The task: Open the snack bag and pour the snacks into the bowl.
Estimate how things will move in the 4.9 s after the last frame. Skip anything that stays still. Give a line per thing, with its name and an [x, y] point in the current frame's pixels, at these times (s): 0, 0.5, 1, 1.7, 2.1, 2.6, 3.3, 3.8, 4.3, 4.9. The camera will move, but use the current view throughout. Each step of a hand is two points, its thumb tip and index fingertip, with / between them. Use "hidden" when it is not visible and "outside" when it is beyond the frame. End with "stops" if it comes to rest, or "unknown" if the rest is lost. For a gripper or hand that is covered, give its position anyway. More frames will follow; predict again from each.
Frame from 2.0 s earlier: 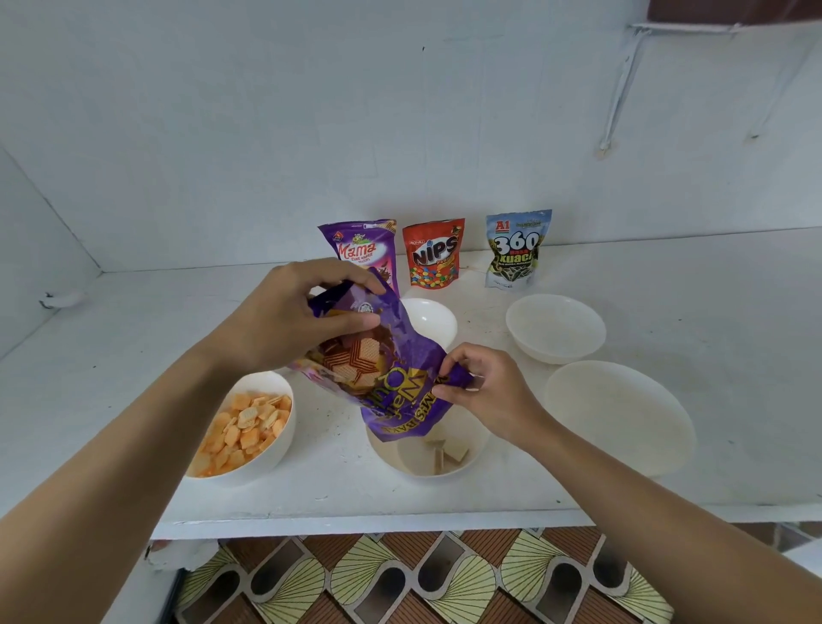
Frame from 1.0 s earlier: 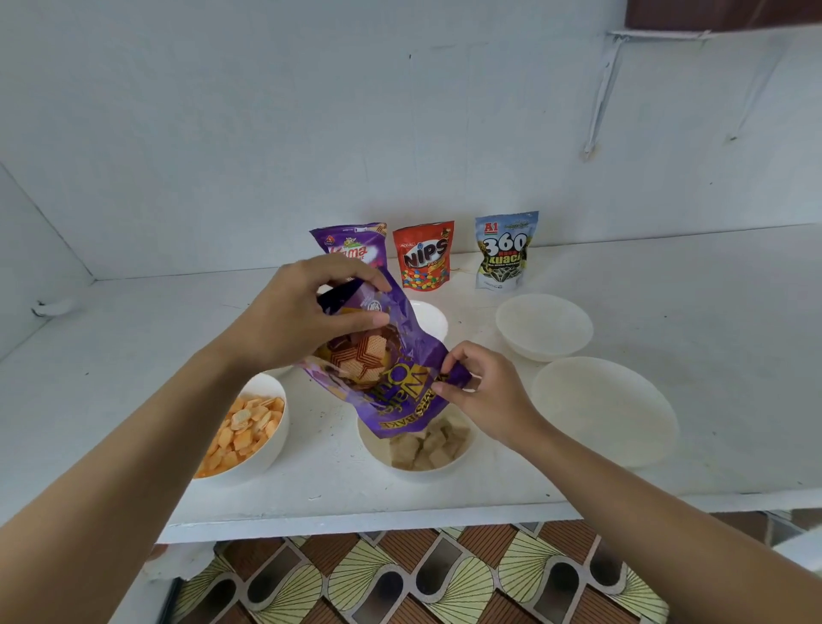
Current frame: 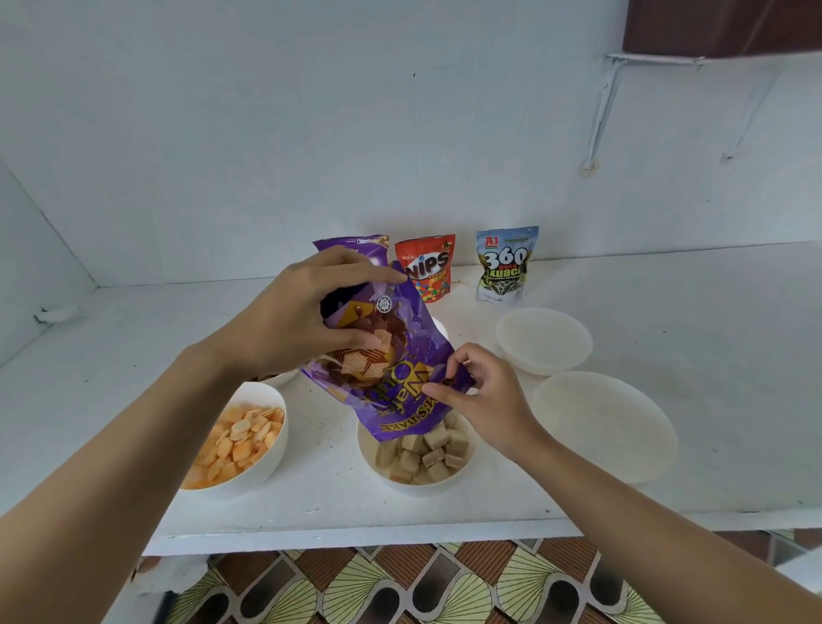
purple Wafer Qube snack bag: [381, 359] [381, 356] [382, 352] [387, 320] [386, 325] [385, 324] [391, 339] [393, 334] [388, 331] [378, 334]
left hand: [381, 334]/[398, 272] [363, 343]/[380, 277] [365, 331]/[376, 279] [367, 312]/[370, 221] [343, 315]/[345, 254] [339, 299]/[341, 253] [345, 342]/[362, 305] [353, 328]/[361, 295] [339, 326]/[348, 303] [321, 348]/[305, 329]
right hand: [426, 387]/[453, 377] [428, 378]/[452, 371] [427, 383]/[445, 375] [427, 352]/[452, 344] [431, 355]/[454, 350] [437, 353]/[452, 350] [435, 360]/[449, 343] [431, 361]/[449, 337] [440, 361]/[457, 337] [409, 364]/[425, 316]

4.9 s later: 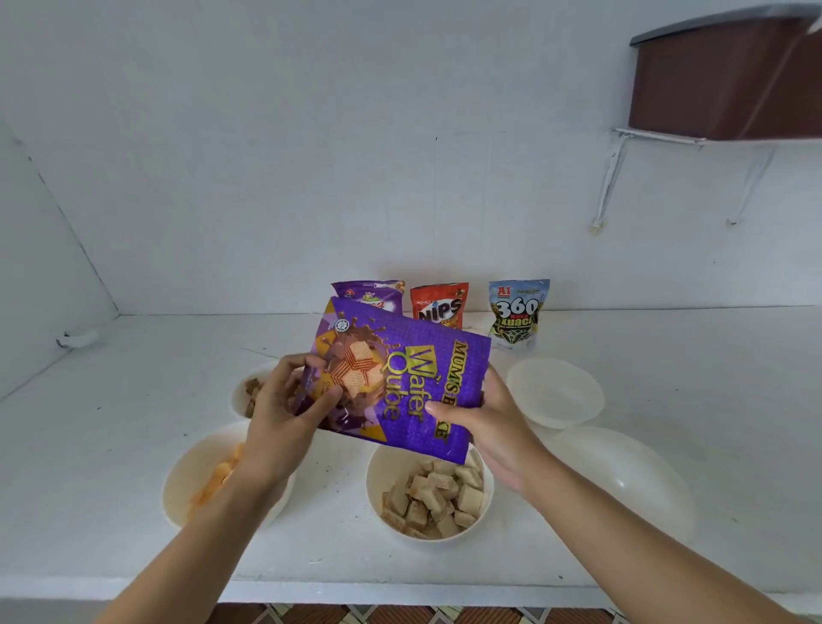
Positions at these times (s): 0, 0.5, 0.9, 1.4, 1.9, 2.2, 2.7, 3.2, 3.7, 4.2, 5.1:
purple Wafer Qube snack bag: [396, 380] [362, 352] [341, 325] [390, 337] [811, 495] outside outside outside outside outside hidden
left hand: [339, 391]/[325, 371] [332, 316]/[330, 291] [332, 290]/[348, 257] [371, 293]/[384, 271] [716, 411]/[752, 385] outside outside outside outside outside [519, 477]/[515, 474]
right hand: [424, 412]/[441, 364] [388, 332]/[394, 315] [363, 288]/[382, 272] [433, 297]/[434, 283] [816, 421]/outside outside outside outside outside outside [585, 460]/[592, 465]

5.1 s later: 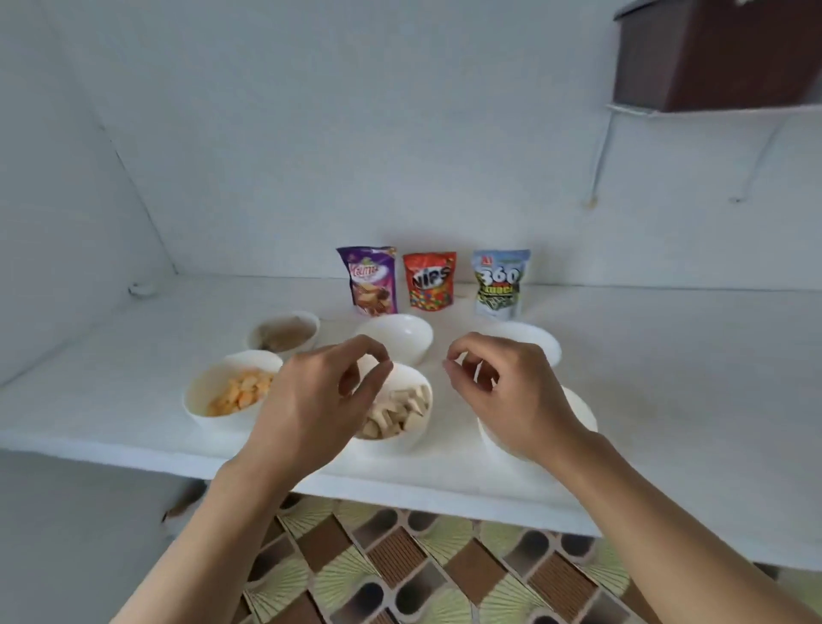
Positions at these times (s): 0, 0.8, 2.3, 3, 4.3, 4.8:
purple and pink Mama wafer bag: [370, 280] [376, 294] [435, 290] [586, 355] [607, 418] [619, 432]
left hand: [386, 365]/[386, 364] [361, 254]/[359, 236] [412, 204]/[417, 207] [601, 258]/[604, 261] [649, 347]/[649, 359] [666, 354]/[659, 368]
right hand: [448, 364]/[453, 368] [381, 249]/[389, 237] [441, 200]/[449, 199] [641, 252]/[648, 249] [669, 354]/[668, 344] [664, 360]/[661, 351]

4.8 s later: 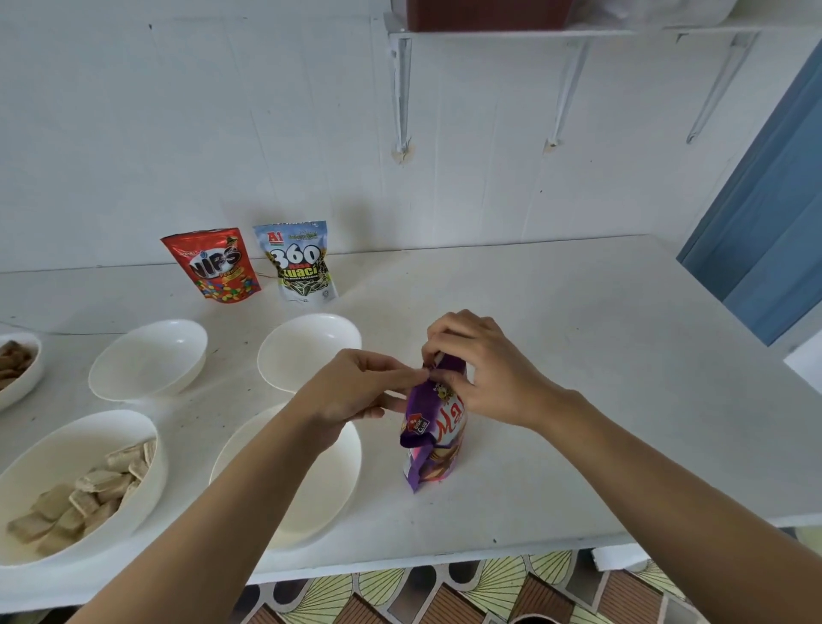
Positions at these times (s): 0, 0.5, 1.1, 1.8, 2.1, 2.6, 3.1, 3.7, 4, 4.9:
purple and pink Mama wafer bag: [434, 422] [435, 420] [447, 425] [445, 431] [431, 449] [419, 444] [433, 408] [442, 413] [442, 422] [433, 395]
left hand: [423, 371]/[423, 385] [421, 365]/[422, 384] [427, 387]/[430, 378] [440, 381]/[446, 376] [431, 387]/[441, 381] [404, 375]/[418, 373] [430, 376]/[434, 373] [411, 366]/[417, 362] [421, 376]/[430, 371] [413, 346]/[414, 342]
right hand: [432, 371]/[427, 362] [436, 355]/[431, 363] [452, 360]/[450, 369] [458, 364]/[449, 358] [446, 371]/[438, 370] [438, 372]/[428, 372] [451, 359]/[436, 359] [472, 350]/[461, 346] [451, 377]/[438, 369] [459, 365]/[462, 364]

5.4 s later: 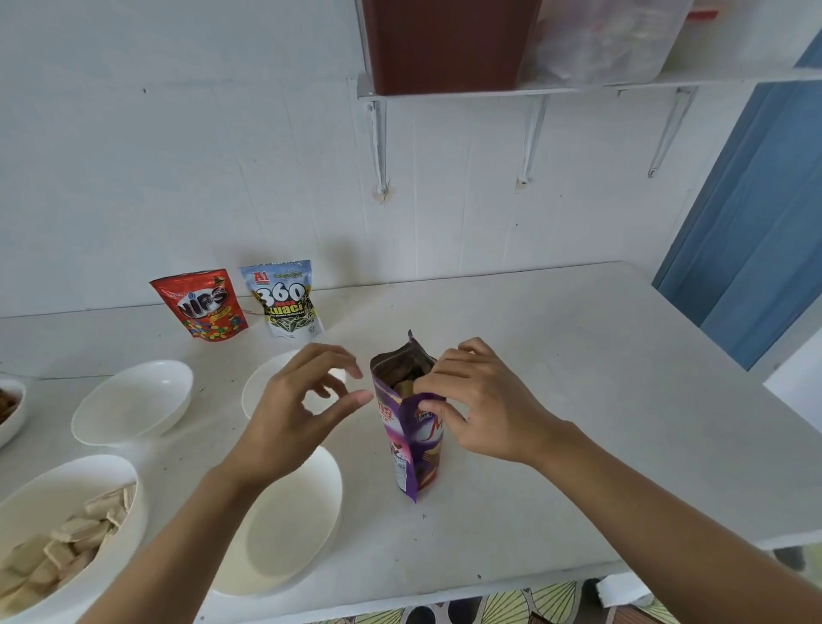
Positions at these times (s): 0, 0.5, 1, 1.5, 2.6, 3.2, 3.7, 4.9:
purple and pink Mama wafer bag: [410, 425] [426, 420] [377, 373] [250, 400] [93, 485] [118, 481] [126, 499] [146, 476]
left hand: [369, 394]/[364, 378] [416, 454]/[408, 449] [344, 403]/[350, 378] [234, 450]/[211, 404] outside/[40, 438] [43, 475]/[42, 431] [67, 481]/[70, 441] [75, 476]/[80, 420]
right hand: [422, 399]/[417, 390] [406, 383]/[403, 380] [356, 321]/[358, 312] [228, 325]/[239, 312] [205, 413]/[227, 404] [221, 439]/[246, 413] [223, 452]/[226, 433] [247, 446]/[252, 419]

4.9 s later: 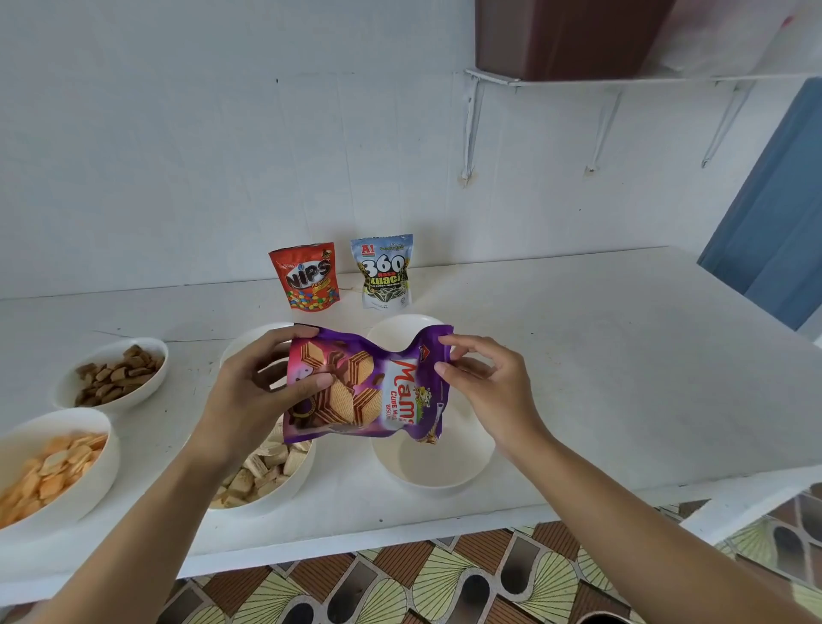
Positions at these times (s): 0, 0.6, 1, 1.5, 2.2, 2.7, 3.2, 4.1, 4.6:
purple and pink Mama wafer bag: [367, 385] [366, 379] [361, 375] [365, 371] [372, 364] [369, 367] [377, 365] [381, 358] [384, 364]
left hand: [321, 380]/[315, 338] [321, 368]/[316, 328] [324, 356]/[318, 322] [319, 349]/[320, 312] [346, 334]/[344, 297] [352, 342]/[351, 304] [354, 335]/[360, 297] [373, 317]/[382, 279] [376, 322]/[386, 286]
right hand: [439, 365]/[442, 343] [428, 366]/[433, 345] [439, 366]/[444, 348] [444, 373]/[450, 349] [436, 390]/[441, 363] [440, 385]/[445, 368] [444, 383]/[452, 362] [440, 394]/[450, 369] [439, 397]/[452, 369]

